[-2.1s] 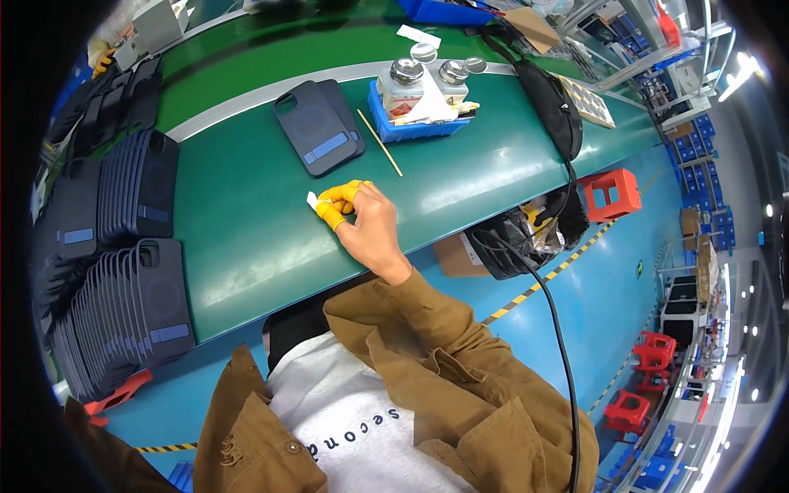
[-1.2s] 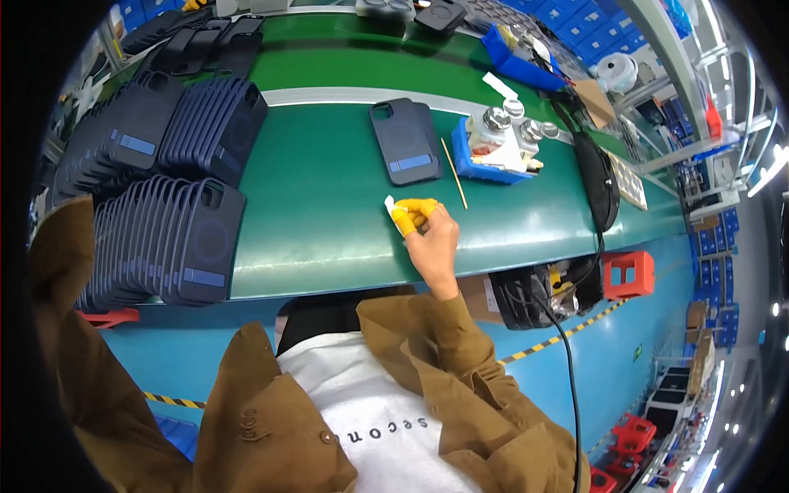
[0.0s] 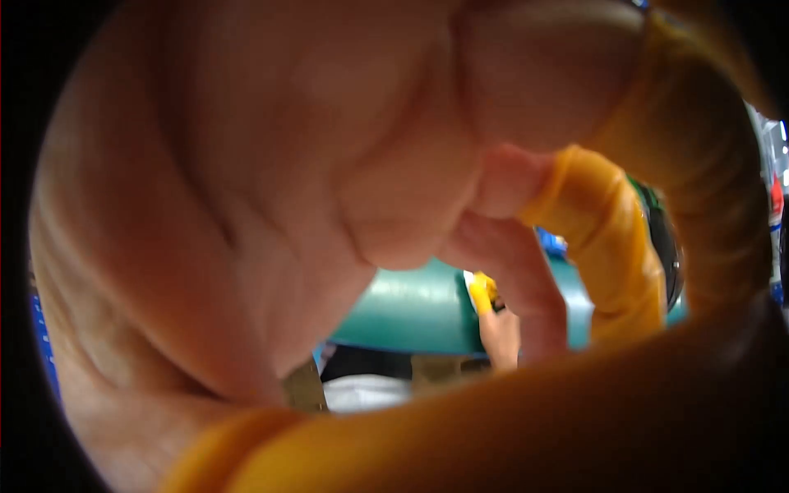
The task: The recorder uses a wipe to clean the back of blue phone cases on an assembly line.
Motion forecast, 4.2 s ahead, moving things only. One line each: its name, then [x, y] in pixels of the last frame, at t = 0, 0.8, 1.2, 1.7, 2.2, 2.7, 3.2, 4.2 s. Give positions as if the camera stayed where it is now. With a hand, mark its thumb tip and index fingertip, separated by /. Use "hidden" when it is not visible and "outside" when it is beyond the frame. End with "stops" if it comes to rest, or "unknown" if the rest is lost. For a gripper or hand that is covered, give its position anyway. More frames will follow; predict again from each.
dark blue phone case with kickstand: [490, 197] [490, 197] [490, 197] [486, 183] [476, 174] [426, 275] [418, 282] [417, 288]
small white wipe: [469, 277] [465, 274] [463, 273] [523, 259] [509, 264] [603, 189] [586, 184] [455, 259]
left hand: [303, 200]/[419, 189] [436, 405]/[553, 303] [472, 418]/[532, 383] [506, 251]/[527, 208] [471, 224]/[488, 197] [387, 260]/[400, 234] [393, 325]/[389, 240] [394, 330]/[376, 228]
right hand: [474, 289]/[481, 283] [470, 282]/[477, 276] [467, 281]/[474, 276] [520, 269]/[522, 260] [504, 275]/[511, 263] [604, 201]/[612, 197] [587, 199]/[595, 189] [459, 272]/[468, 267]

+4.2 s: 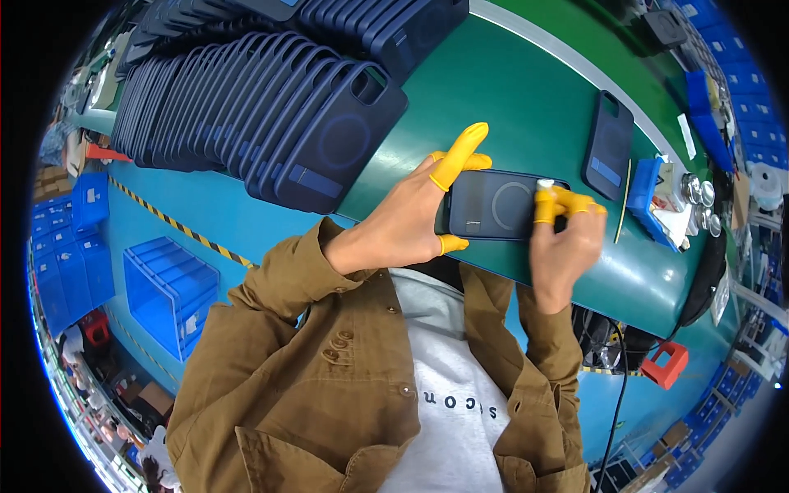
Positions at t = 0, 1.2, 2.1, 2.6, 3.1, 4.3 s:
small white wipe: [545, 185] [521, 190] [526, 180] [552, 180] [563, 181] [431, 211]
left hand: [459, 242]/[479, 123] [458, 240]/[484, 125] [459, 242]/[480, 124] [463, 239]/[475, 116] [458, 241]/[475, 129] [446, 242]/[450, 146]
right hand: [544, 199]/[556, 198] [533, 205]/[539, 193] [530, 193]/[540, 189] [548, 186]/[559, 196] [558, 190]/[573, 201] [451, 224]/[458, 211]

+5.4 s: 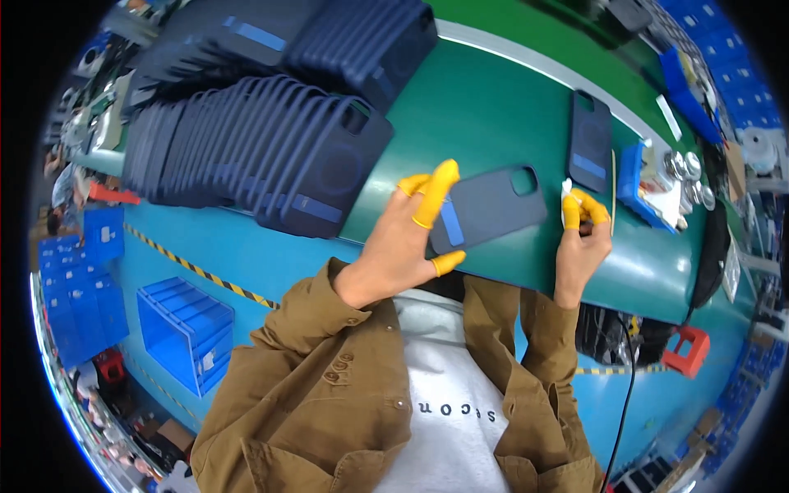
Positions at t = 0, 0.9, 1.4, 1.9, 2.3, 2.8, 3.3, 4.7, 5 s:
dark blue phone case with kickstand: [487, 208] [284, 33] stops
dark blue phone case with kickstand: [589, 141] [589, 141] [579, 132] [500, 218] [494, 224] [496, 221] [491, 221] [499, 220] [499, 221]
small white wipe: [567, 186] [566, 192] [673, 156] [630, 174] [500, 202] [534, 196] [504, 197] [544, 191] [511, 247]
left hand: [454, 252]/[454, 162] [479, 201]/[513, 133] [577, 197]/[587, 181] [475, 259]/[486, 160] [459, 268]/[464, 163] [464, 263]/[459, 154] [462, 264]/[460, 152] [457, 264]/[468, 164] [462, 269]/[465, 166]
right hand: [567, 204]/[574, 194] [562, 205]/[568, 197] [679, 163]/[687, 163] [630, 191]/[638, 182] [508, 216]/[520, 208] [538, 210]/[545, 205] [517, 202]/[521, 196] [547, 204]/[557, 201] [534, 247]/[524, 240]

